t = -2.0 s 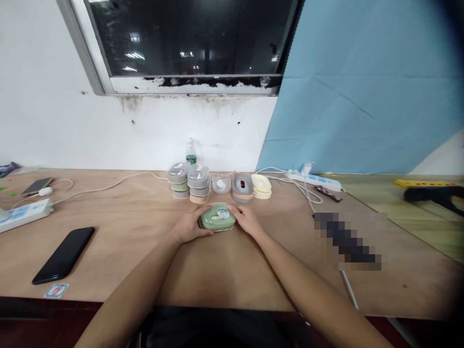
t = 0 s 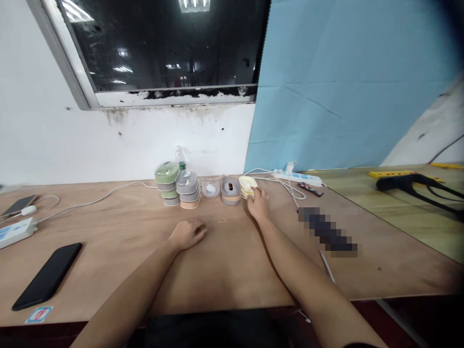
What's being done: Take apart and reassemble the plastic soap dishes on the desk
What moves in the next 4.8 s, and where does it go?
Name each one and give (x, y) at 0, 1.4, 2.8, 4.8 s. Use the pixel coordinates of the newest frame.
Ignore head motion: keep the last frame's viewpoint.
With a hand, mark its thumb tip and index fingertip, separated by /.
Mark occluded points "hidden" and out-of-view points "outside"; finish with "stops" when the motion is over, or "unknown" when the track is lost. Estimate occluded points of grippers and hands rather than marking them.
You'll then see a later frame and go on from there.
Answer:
cream soap dish tray: (248, 184) (212, 230) hidden hidden
gray soap dish shell: (231, 188) (230, 188) (209, 227) (207, 230)
clear soap dish lid with sticker: (210, 188) (210, 188) (210, 188) (207, 213)
left hand: (205, 231)/(205, 229) (196, 224)/(196, 220) (197, 221)/(196, 225) (193, 214)/(191, 202)
right hand: (251, 195)/(251, 188) (231, 204)/(226, 195) (220, 221)/(229, 228) (219, 212)/(224, 214)

